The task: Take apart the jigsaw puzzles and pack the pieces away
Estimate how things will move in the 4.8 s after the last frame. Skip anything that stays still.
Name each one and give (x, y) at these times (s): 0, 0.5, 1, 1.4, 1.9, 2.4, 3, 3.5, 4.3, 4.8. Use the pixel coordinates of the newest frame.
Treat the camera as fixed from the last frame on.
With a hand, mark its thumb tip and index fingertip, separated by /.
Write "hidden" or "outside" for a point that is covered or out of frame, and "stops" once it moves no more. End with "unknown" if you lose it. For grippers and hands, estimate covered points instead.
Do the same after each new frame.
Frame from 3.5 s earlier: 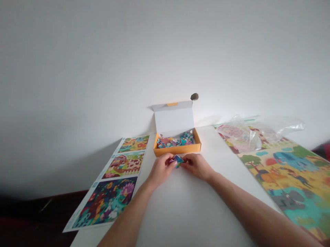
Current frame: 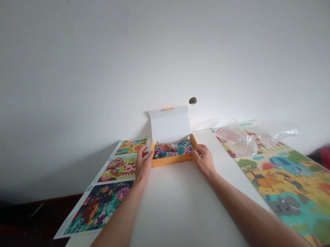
orange puzzle box: (173, 148) (172, 159) (172, 156) (174, 152) (181, 137) stops
safari animal jigsaw puzzle: (289, 191) (289, 191) (289, 191) (289, 191) (289, 191) (289, 191) (302, 191) (261, 212) (193, 202) (193, 202)
clear plastic bag: (250, 137) (250, 137) (250, 137) (250, 137) (250, 137) (250, 137) (250, 137) (250, 137) (250, 137) (233, 120)
left hand: (151, 152)/(147, 146) (147, 155)/(151, 151) (150, 152)/(150, 149) (152, 160)/(153, 144) (161, 155)/(156, 149) (170, 164)/(170, 156) (155, 158)/(157, 160) (155, 157)/(157, 159) (165, 163)/(168, 162) (165, 159)/(167, 155)
right hand: (195, 151)/(193, 155) (190, 158)/(196, 139) (190, 164)/(185, 154) (195, 161)/(191, 141) (187, 162)/(183, 149) (183, 175)/(181, 162) (273, 180)/(266, 162) (237, 200)/(235, 174) (201, 171)/(201, 153) (220, 137)/(219, 137)

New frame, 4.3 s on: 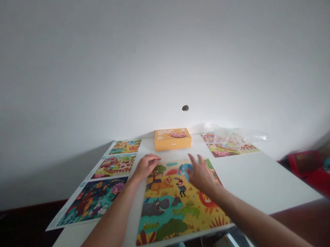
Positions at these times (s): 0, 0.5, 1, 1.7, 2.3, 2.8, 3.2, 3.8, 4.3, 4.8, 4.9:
clear plastic bag: (229, 135) (213, 126) (151, 142) (144, 130) stops
stack of safari puzzle pieces: hidden hidden hidden hidden hidden hidden (184, 161) (177, 167) (174, 165) stops
left hand: (158, 161)/(161, 160) (158, 157)/(160, 154) (149, 149)/(148, 151) (165, 164)/(163, 164) (166, 164)/(165, 164) (166, 164)/(161, 166) (165, 162)/(162, 165) (163, 161)/(164, 163) (165, 166)/(164, 168) (166, 165)/(170, 163) (166, 167)/(171, 162)
right hand: (189, 168)/(190, 153) (204, 139)/(204, 140) (167, 163)/(163, 156) (178, 160)/(184, 160) (180, 156)/(184, 160) (180, 157)/(185, 162) (184, 152)/(185, 157) (173, 177)/(177, 162) (175, 170)/(174, 159) (174, 165)/(176, 159) (176, 163)/(177, 155)

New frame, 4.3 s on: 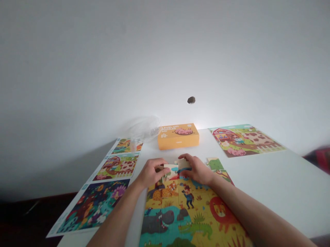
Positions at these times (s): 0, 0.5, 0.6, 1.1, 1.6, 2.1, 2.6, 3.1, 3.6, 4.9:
safari animal jigsaw puzzle: (188, 202) (188, 202) (188, 202) (188, 202) (188, 202) (188, 202) (186, 205) (184, 206) (184, 207) (179, 194)
stack of safari puzzle pieces: (180, 167) (178, 165) (180, 166) (184, 160) (181, 161) (180, 166) (204, 164) (198, 165) (188, 172) (182, 165)
left hand: (169, 169)/(168, 170) (171, 168)/(175, 165) (171, 169)/(176, 163) (175, 174)/(182, 163) (176, 170)/(179, 161) (175, 167)/(175, 150) (182, 190)/(183, 165) (179, 190)/(181, 167) (179, 187)/(182, 173) (173, 167)/(172, 162)
right hand: (182, 173)/(180, 160) (180, 168)/(182, 161) (181, 166)/(183, 156) (186, 158)/(187, 153) (185, 159)/(188, 155) (180, 169)/(184, 160) (202, 161)/(204, 159) (197, 165)/(198, 158) (186, 175)/(188, 162) (183, 167)/(186, 157)

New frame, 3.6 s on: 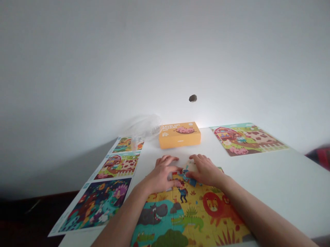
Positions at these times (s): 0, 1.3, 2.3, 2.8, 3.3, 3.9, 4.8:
safari animal jigsaw puzzle: (186, 206) (181, 192) (180, 188) (180, 192) stops
stack of safari puzzle pieces: (190, 170) (183, 163) (183, 163) (186, 162) (185, 165) (187, 159) (189, 155)
left hand: (181, 186)/(183, 172) (175, 165)/(174, 161) (174, 165)/(176, 154) (180, 176)/(180, 168) (175, 166)/(178, 161) (186, 182)/(184, 166) (173, 160)/(170, 158)
right hand: (188, 174)/(190, 160) (185, 166)/(188, 156) (184, 169)/(185, 158) (186, 167)/(190, 154) (184, 174)/(184, 162) (186, 167)/(185, 155) (188, 160)/(188, 150)

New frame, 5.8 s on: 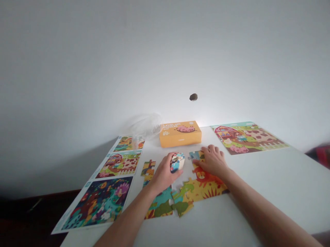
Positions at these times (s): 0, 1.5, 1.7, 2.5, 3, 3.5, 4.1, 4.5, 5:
safari animal jigsaw puzzle: (183, 191) (182, 195) (181, 195) (181, 200) (181, 200) (179, 195) (174, 193) (163, 201) (163, 201)
left hand: (180, 168)/(179, 156) (176, 160)/(173, 152) (177, 162)/(174, 154) (182, 171)/(181, 155) (177, 164)/(174, 155) (181, 173)/(182, 157) (182, 168)/(180, 158) (177, 161)/(173, 153) (176, 159)/(171, 151)
right hand: (194, 160)/(201, 150) (182, 176)/(186, 158) (181, 176)/(186, 159) (184, 163)/(186, 159) (180, 172)/(189, 170) (188, 157)/(192, 165) (190, 153)/(189, 151) (186, 161)/(189, 151) (184, 160)/(189, 162)

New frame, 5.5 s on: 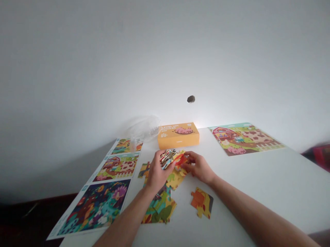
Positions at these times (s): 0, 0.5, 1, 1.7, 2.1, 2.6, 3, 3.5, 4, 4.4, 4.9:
stack of safari puzzle pieces: (171, 159) (173, 159) (174, 163) (162, 157) (166, 156) (177, 164) (169, 160) (170, 159) (171, 159) (178, 163) (180, 165)
left hand: (172, 162)/(167, 153) (171, 159)/(163, 148) (174, 161)/(170, 150) (164, 154)/(159, 146) (169, 157)/(163, 144) (178, 169)/(180, 153) (173, 163)/(170, 148) (173, 164)/(163, 144) (171, 162)/(171, 148) (177, 170)/(177, 153) (158, 152)/(159, 144)
right hand: (181, 165)/(182, 156) (181, 166)/(184, 171) (184, 169)/(184, 175) (178, 188)/(184, 183) (179, 189)/(182, 182) (182, 167)/(185, 162) (185, 167)/(181, 156) (185, 170)/(183, 154) (186, 164)/(186, 163) (180, 171)/(181, 156) (181, 175)/(180, 161)

